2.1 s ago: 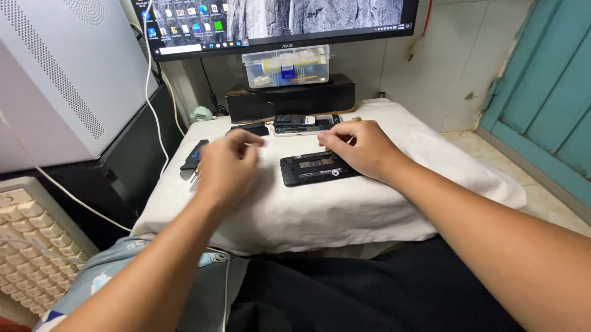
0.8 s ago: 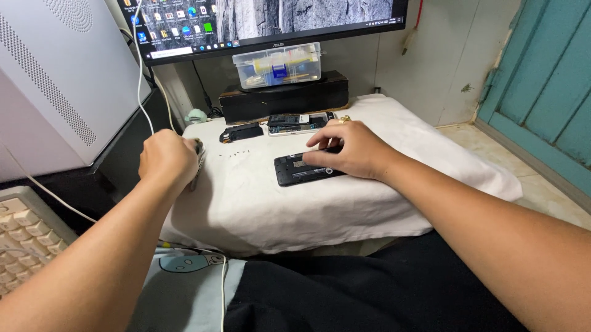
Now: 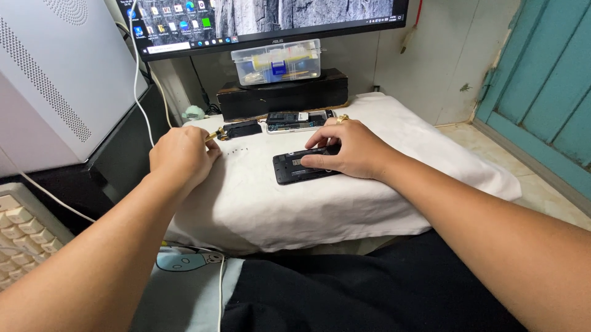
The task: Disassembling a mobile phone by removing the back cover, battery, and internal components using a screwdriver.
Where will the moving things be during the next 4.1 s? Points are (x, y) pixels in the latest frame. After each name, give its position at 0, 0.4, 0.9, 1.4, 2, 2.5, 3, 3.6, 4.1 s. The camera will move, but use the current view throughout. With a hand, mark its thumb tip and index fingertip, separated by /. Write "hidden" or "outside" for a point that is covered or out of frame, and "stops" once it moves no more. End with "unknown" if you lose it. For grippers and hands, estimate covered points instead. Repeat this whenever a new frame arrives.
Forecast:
gold precision screwdriver: (211, 136) (209, 129) (213, 93) (240, 125) (246, 128) (260, 123) (259, 125) (255, 122) (253, 123)
left hand: (211, 152)/(209, 151) (213, 146)/(212, 145) (216, 99)/(229, 109) (254, 132)/(211, 98) (258, 132)/(231, 94) (263, 137)/(253, 87) (266, 139)/(253, 86) (264, 138)/(245, 84) (264, 138)/(243, 85)
right hand: (302, 163)/(308, 149) (303, 157)/(309, 149) (300, 175)/(305, 151) (299, 175)/(305, 152) (300, 176)/(305, 152) (299, 174)/(303, 151) (306, 149)/(309, 151) (309, 149)/(310, 151) (311, 150)/(311, 151)

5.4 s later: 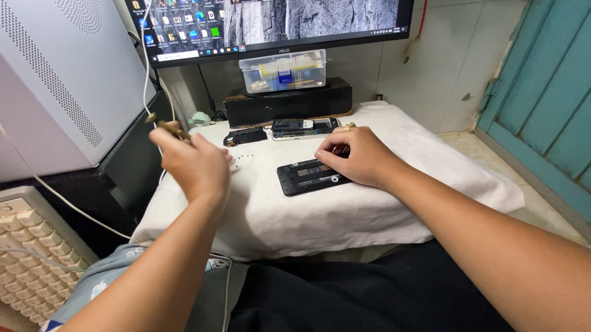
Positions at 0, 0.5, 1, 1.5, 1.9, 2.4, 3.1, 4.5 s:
gold precision screwdriver: (187, 139) (228, 126) (212, 133) (206, 126) (196, 115) (262, 126) (209, 117) (257, 147)
left hand: (209, 138)/(190, 124) (241, 137)/(231, 125) (220, 139)/(210, 129) (216, 137)/(208, 130) (211, 127)/(202, 116) (277, 137)/(266, 125) (219, 130)/(210, 121) (266, 155)/(242, 111)
right hand: (319, 155)/(318, 157) (319, 154)/(320, 158) (318, 153)/(320, 158) (320, 153)/(320, 159) (320, 153)/(320, 158) (319, 153)/(320, 157) (320, 154)/(320, 158) (305, 181)/(313, 154)

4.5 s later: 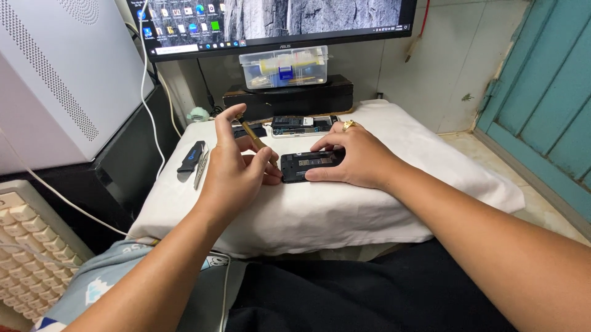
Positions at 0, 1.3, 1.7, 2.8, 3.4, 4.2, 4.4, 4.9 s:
gold precision screwdriver: (258, 144) (275, 137) (268, 136) (188, 119) (253, 136) (271, 131) (274, 131) (250, 129)
left hand: (267, 152)/(243, 107) (276, 151)/(272, 100) (273, 151)/(262, 97) (197, 126)/(190, 116) (258, 141)/(230, 106) (272, 141)/(264, 89) (272, 142)/(265, 88) (258, 136)/(229, 92)

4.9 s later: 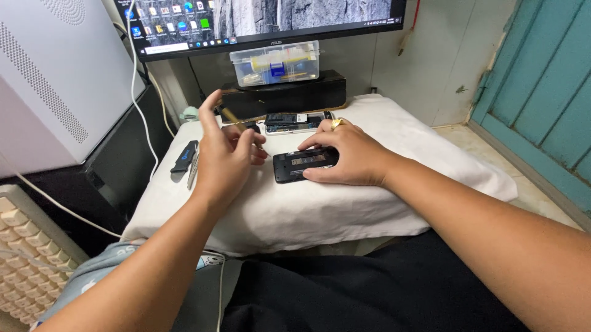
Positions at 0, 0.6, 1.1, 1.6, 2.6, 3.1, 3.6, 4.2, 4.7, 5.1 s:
gold precision screwdriver: (241, 128) (242, 132) (242, 132) (238, 131) (264, 128) (263, 128) (262, 127) (290, 137) (292, 128) (214, 108)
black phone without back cover: (310, 165) (333, 172) (317, 169) (310, 170) stops
left hand: (249, 134)/(218, 92) (251, 139)/(221, 100) (251, 139)/(222, 100) (247, 134)/(214, 100) (268, 143)/(255, 93) (266, 139)/(254, 89) (264, 139)/(249, 91) (274, 142)/(275, 133) (288, 143)/(280, 142) (220, 119)/(219, 118)
right hand: (303, 179)/(303, 151) (342, 152)/(313, 139) (330, 187)/(319, 153) (300, 188)/(309, 157) stops

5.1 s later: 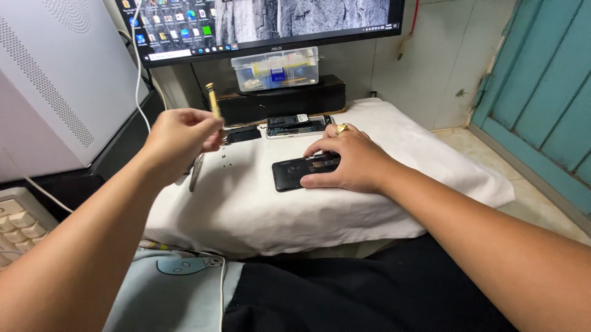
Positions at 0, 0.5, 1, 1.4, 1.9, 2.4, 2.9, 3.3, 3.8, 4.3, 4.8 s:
gold precision screwdriver: (216, 113) (199, 133) (185, 119) (244, 151) (252, 151) (270, 145) (269, 144) (269, 145) (265, 146) (224, 127) (227, 126)
left hand: (222, 123)/(221, 122) (211, 150)/(200, 140) (198, 130)/(184, 119) (255, 160)/(218, 119) (262, 163)/(234, 116) (273, 164)/(271, 110) (274, 158)/(270, 111) (272, 160)/(266, 105) (268, 161)/(259, 106) (231, 134)/(205, 91) (232, 138)/(226, 126)

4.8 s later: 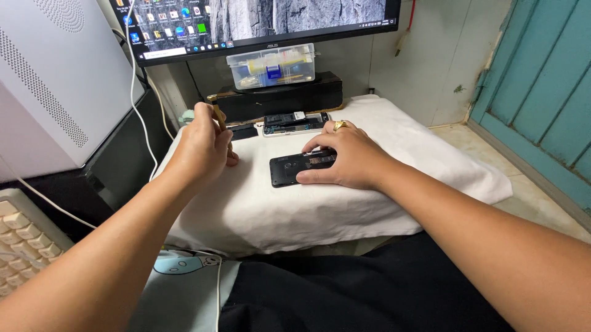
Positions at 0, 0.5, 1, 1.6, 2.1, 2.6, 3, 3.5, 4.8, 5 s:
gold precision screwdriver: (223, 124) (225, 126) (243, 137) (252, 133) (263, 131) (263, 130) (264, 130) (263, 131) (256, 131) (255, 131)
left hand: (228, 136)/(222, 124) (231, 132)/(216, 114) (248, 140)/(217, 108) (256, 143)/(234, 97) (268, 142)/(253, 94) (268, 143)/(255, 92) (266, 145)/(254, 92) (266, 143)/(252, 92) (262, 142)/(241, 94) (260, 143)/(239, 93)

